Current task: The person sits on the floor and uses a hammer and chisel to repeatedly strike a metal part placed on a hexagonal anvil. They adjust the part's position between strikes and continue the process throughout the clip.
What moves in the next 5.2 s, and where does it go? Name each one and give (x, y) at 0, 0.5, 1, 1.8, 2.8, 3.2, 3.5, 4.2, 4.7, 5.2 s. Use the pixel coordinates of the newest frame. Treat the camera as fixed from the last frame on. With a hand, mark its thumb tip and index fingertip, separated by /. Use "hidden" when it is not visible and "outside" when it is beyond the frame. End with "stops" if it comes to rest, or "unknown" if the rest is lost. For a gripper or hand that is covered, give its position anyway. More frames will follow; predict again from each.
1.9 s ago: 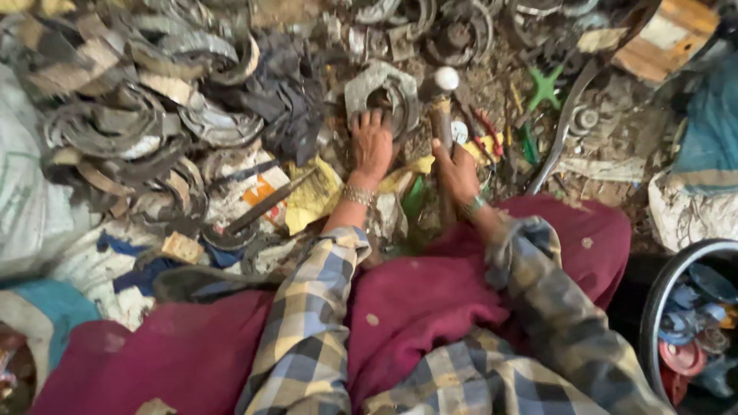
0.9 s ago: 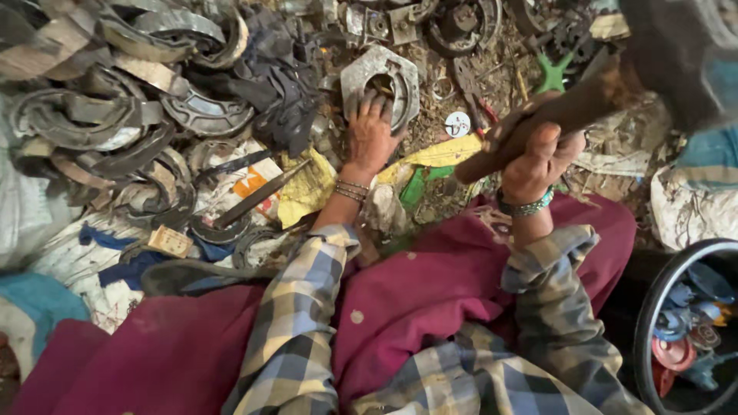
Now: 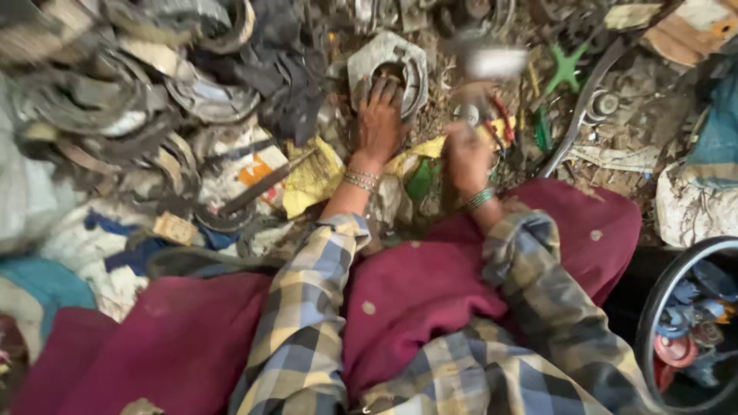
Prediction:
wooden-handled hammer: (475, 98) (652, 105) (532, 93) (627, 106) (454, 114) (515, 93) (446, 106) (459, 108) (474, 97) (603, 100)
curved metal brake shoe: (413, 78) (413, 79) (410, 71) (411, 76) (409, 63) (412, 62) (407, 61) (414, 62) (413, 65) (411, 68)
left hand: (413, 119)/(398, 88) (416, 118)/(399, 93) (418, 111)/(401, 97) (416, 118)/(396, 102) (395, 84)/(392, 78) (394, 99)/(398, 89) (389, 88)/(391, 85) (406, 109)/(400, 80) (396, 99)/(399, 90) (399, 104)/(395, 96)
right hand: (452, 119)/(457, 129) (589, 148)/(556, 128) (509, 129)/(496, 127) (572, 157)/(535, 145) (441, 131)/(441, 133) (481, 126)/(494, 112) (436, 127)/(452, 125) (448, 125)/(452, 131) (454, 118)/(459, 124) (532, 131)/(531, 113)

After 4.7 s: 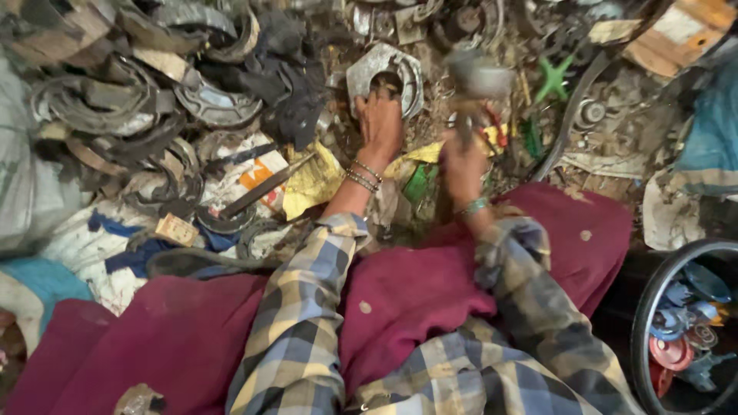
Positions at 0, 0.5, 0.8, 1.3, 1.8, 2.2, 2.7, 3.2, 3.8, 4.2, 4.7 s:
wooden-handled hammer: (469, 110) (591, 110) (458, 116) (482, 111) (565, 107) (468, 116) (551, 122) (550, 100) (526, 97) (466, 111) (581, 96)
curved metal brake shoe: (411, 81) (409, 83) (388, 71) (409, 82) (409, 82) (409, 77) (409, 81) (408, 77) stops
left hand: (395, 112)/(397, 104) (397, 117)/(394, 110) (396, 109)/(384, 102) (406, 118)/(397, 102) (394, 107)/(392, 94) (397, 105)/(395, 99) (397, 96)/(390, 96) (395, 106)/(395, 94) (393, 107)/(395, 104) (388, 105)/(387, 97) (400, 121)/(394, 107)
right hand: (451, 130)/(455, 136) (524, 140)/(523, 123) (446, 136)/(448, 141) (458, 134)/(456, 150) (523, 147)/(522, 129) (458, 139)/(458, 145) (502, 148)/(505, 136) (516, 130)/(511, 129) (500, 131)/(500, 132) (445, 131)/(460, 134) (532, 136)/(527, 122)

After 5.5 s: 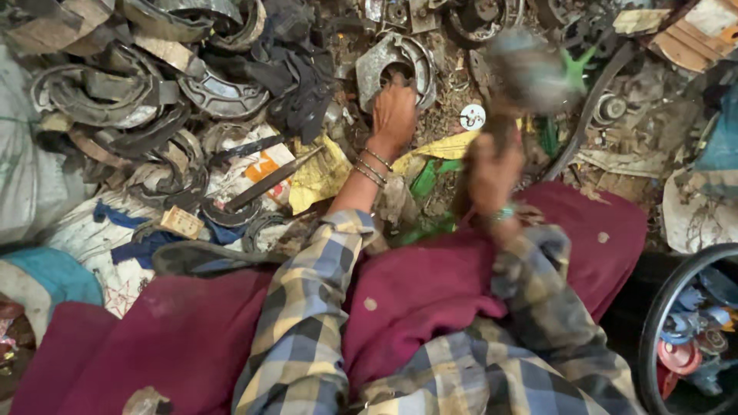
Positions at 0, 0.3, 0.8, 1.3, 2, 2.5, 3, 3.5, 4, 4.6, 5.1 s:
wooden-handled hammer: (510, 106) (504, 100) (450, 106) (472, 115) (473, 117) (473, 116) (466, 110) (457, 102) (550, 91) (525, 100) (604, 91)
curved metal brake shoe: (423, 70) (413, 55) (406, 57) (408, 47) (404, 95) (419, 70) stops
left hand: (411, 102)/(407, 97) (402, 82)/(400, 77) (393, 90)/(394, 90) (411, 75)/(401, 55) (416, 57)/(379, 76) (423, 61)/(411, 50) (405, 90)/(407, 90) (407, 99)/(408, 101) (403, 107)/(405, 104) (405, 108)/(405, 105) (397, 108)/(402, 98)
right hand: (482, 135)/(487, 134) (488, 131)/(487, 144) (445, 120)/(458, 123) (460, 120)/(457, 131) (460, 125)/(460, 135) (459, 124)/(461, 134) (448, 132)/(465, 129) (441, 127)/(462, 123) (496, 117)/(506, 110) (481, 123)/(495, 111) (542, 119)/(547, 113)

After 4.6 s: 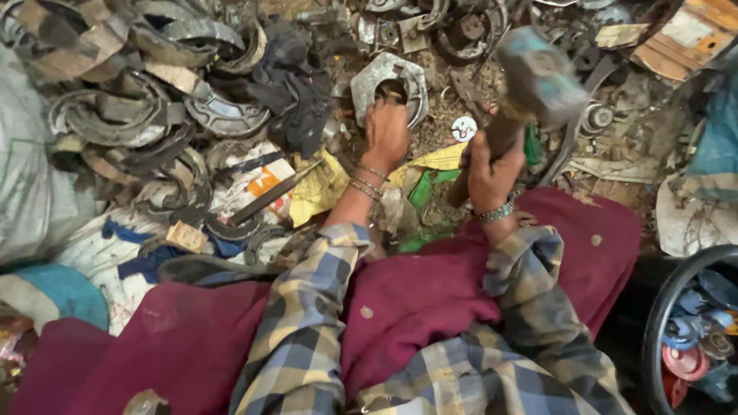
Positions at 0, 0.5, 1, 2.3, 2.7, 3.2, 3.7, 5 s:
wooden-handled hammer: (515, 113) (588, 103) (493, 100) (466, 114) (482, 114) (454, 116) (440, 123) (444, 126)
curved metal brake shoe: (416, 92) (415, 90) (414, 91) (415, 91) (415, 92) (413, 89) (407, 78) (408, 74)
left hand: (401, 124)/(401, 121) (394, 124)/(398, 115) (399, 122)/(401, 116) (398, 108)/(400, 101) (403, 120)/(404, 111) (394, 107)/(398, 103) (397, 100)/(397, 103) (397, 91)/(398, 89)
right hand: (474, 137)/(488, 125) (531, 130)/(536, 124) (472, 136)/(481, 133) (450, 145)/(468, 142) (455, 133)/(469, 129) (440, 137)/(450, 140) (426, 137)/(443, 134) (424, 147)/(448, 140)

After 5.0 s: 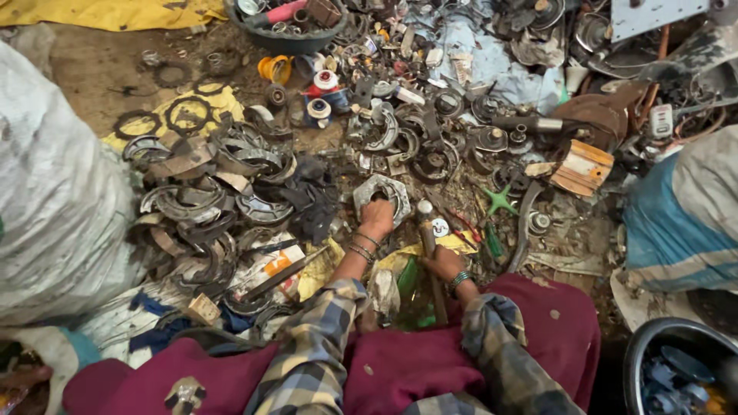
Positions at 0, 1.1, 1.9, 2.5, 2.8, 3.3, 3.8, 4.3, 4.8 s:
wooden-handled hammer: (428, 240) (426, 238) (452, 218) (478, 215) (426, 237) (426, 236) (502, 217) (473, 216) (449, 227)
left hand: (389, 213)/(389, 212) (388, 212)/(389, 214) (383, 226)/(386, 221) (383, 228)/(388, 223) (378, 217)/(381, 216) (381, 232)/(383, 229) (386, 228)/(385, 229) (390, 233)/(391, 232) (391, 230)/(393, 229)
right hand: (413, 256)/(432, 252) (412, 251)/(431, 249) (434, 234)/(440, 233) (454, 233)/(461, 228) (414, 246)/(430, 247) (416, 250)/(432, 254) (471, 238)/(473, 232) (457, 237)/(463, 235) (438, 245)/(449, 253)

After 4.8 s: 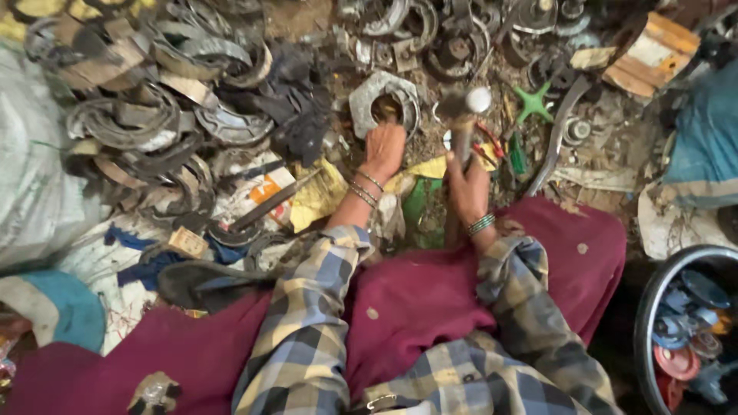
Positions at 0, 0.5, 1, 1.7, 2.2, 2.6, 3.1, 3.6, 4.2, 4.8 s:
wooden-handled hammer: (464, 133) (442, 142) (484, 132) (452, 136) (525, 130) (465, 135) (538, 154) (516, 150) (509, 150) (509, 150)
curved metal brake shoe: (409, 106) (411, 106) (407, 108) (405, 109) (407, 109) (412, 107) (410, 109) (393, 102) (385, 98) (390, 91)
left hand: (395, 135)/(397, 134) (397, 130)/(397, 126) (390, 133)/(392, 133) (391, 139)/(394, 137) (395, 138)/(394, 134) (400, 140)/(402, 138) (417, 148)/(401, 113) (395, 112)/(392, 96) (398, 103)/(384, 86) (393, 91)/(381, 81)
right hand: (449, 154)/(461, 163) (431, 159)/(446, 162) (457, 152)/(457, 161) (438, 157)/(446, 156) (489, 155)/(492, 148) (455, 153)/(456, 167) (515, 157)/(537, 165) (487, 151)/(519, 144) (531, 149)/(545, 148) (542, 144)/(554, 151)

